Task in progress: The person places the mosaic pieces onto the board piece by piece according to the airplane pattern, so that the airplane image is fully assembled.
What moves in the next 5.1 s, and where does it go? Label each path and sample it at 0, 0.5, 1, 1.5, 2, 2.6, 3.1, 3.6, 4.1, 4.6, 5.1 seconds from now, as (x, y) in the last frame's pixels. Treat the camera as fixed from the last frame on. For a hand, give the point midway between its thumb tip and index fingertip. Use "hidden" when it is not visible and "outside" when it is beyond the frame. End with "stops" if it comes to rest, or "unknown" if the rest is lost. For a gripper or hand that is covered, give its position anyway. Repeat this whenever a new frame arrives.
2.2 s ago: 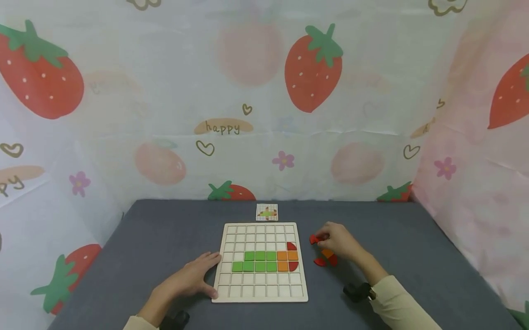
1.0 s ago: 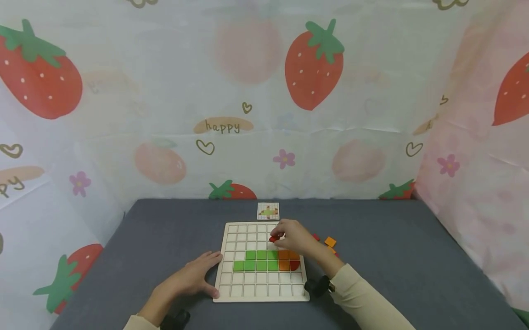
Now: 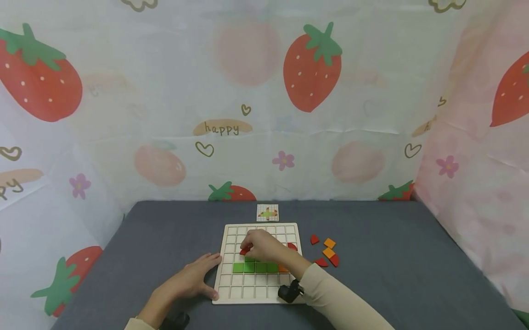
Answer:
right hand: (242, 247) (236, 251) (236, 252) (235, 251) (252, 239) (285, 230) (299, 232) (305, 236) stops

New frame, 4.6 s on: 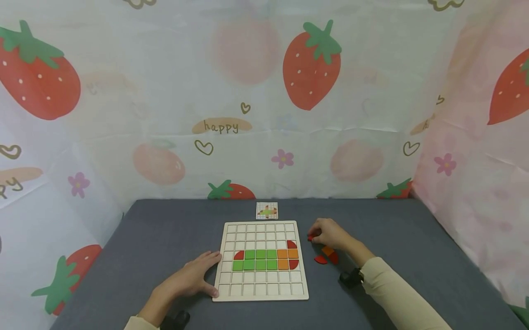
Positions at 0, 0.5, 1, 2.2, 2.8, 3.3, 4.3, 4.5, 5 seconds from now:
red quarter-circle mosaic piece: (311, 237) (310, 235) (308, 233) (278, 238) (258, 244) (241, 250) (225, 264) stops
right hand: (304, 233) (303, 232) (300, 230) (272, 235) (253, 241) (238, 248) (225, 260) stops

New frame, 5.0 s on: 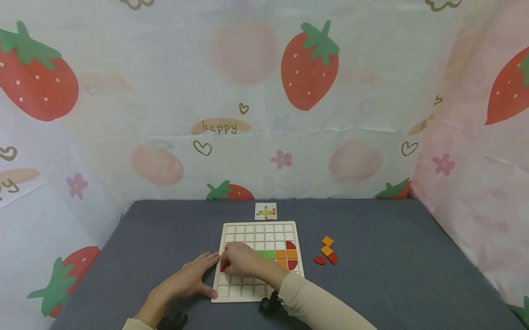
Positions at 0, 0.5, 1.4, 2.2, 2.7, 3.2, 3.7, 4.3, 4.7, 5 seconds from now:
orange square mosaic piece: hidden hidden (327, 241) hidden hidden (327, 242) (326, 240) (325, 239) (311, 235) (300, 235)
right hand: (225, 262) (225, 262) (258, 236) (292, 229) (310, 230) (316, 233) (317, 235) (315, 235) (303, 231) (292, 230)

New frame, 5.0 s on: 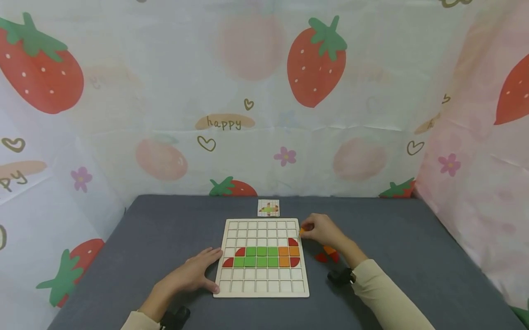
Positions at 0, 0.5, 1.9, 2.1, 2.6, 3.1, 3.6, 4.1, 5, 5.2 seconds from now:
orange square mosaic piece: (303, 232) (291, 229) (261, 238) (261, 239) stops
right hand: (295, 227) (282, 227) (255, 236) (255, 236) (255, 237) (263, 233) (294, 234) (316, 243) (326, 253) (327, 252)

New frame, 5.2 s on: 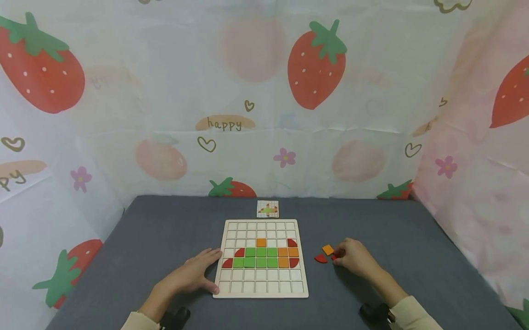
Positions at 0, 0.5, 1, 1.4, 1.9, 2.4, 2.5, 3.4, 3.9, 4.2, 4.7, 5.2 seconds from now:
red quarter-circle mosaic piece: (334, 258) (337, 258) (338, 255) (338, 255) (334, 250) (332, 245) (331, 244) (318, 232) (305, 227) (295, 226) (284, 225) (272, 226)
right hand: (326, 253) (327, 253) (327, 253) (328, 253) (325, 249) (322, 243) (322, 241) (309, 230) (296, 226) (289, 223) (278, 224) (268, 225)

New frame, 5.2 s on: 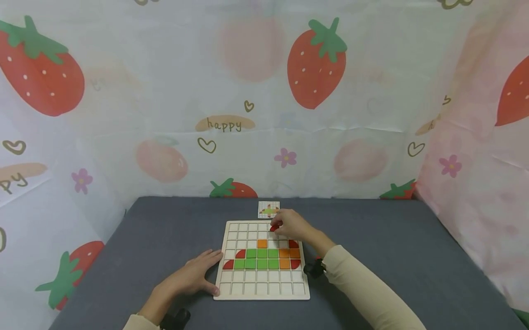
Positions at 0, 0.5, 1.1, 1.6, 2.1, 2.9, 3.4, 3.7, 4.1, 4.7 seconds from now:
red quarter-circle mosaic piece: (274, 227) (265, 231) (262, 234) stops
right hand: (269, 225) (260, 229) (257, 231) (260, 226) (280, 225) (310, 239) (318, 247) stops

